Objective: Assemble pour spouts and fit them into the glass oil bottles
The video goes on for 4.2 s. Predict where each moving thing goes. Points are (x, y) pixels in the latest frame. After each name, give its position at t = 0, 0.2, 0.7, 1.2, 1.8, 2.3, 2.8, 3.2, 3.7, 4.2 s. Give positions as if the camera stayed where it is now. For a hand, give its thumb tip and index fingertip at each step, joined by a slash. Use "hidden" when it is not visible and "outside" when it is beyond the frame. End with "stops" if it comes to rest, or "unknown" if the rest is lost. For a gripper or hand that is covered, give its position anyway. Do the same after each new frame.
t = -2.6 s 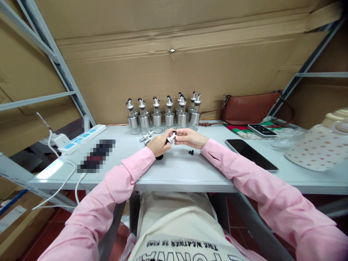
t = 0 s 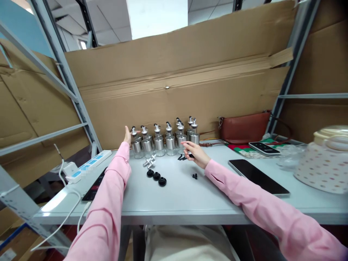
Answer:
silver and black pour spout: (190, 154) (191, 154) (189, 152) (190, 151) (181, 141) (173, 149) (172, 152) (173, 155) (173, 158) (177, 156)
glass oil bottle with steel sleeve: hidden hidden (127, 114) (172, 160) (175, 174) (174, 176) (174, 178) (174, 181) (175, 182) (179, 183)
left hand: (127, 124)/(139, 131) (128, 123)/(138, 129) (131, 104)/(132, 102) (172, 143)/(172, 134) (177, 163)/(166, 148) (180, 167)/(178, 156) (180, 168)/(178, 148) (182, 170)/(180, 147) (182, 168)/(180, 149) (187, 181)/(178, 166)
right hand: (183, 145)/(182, 144) (183, 143)/(182, 144) (183, 143)/(182, 144) (184, 141)/(186, 146) (176, 128)/(174, 123) (167, 139)/(162, 133) (168, 143)/(166, 146) (169, 146)/(169, 149) (170, 148)/(170, 151) (173, 141)/(170, 141)

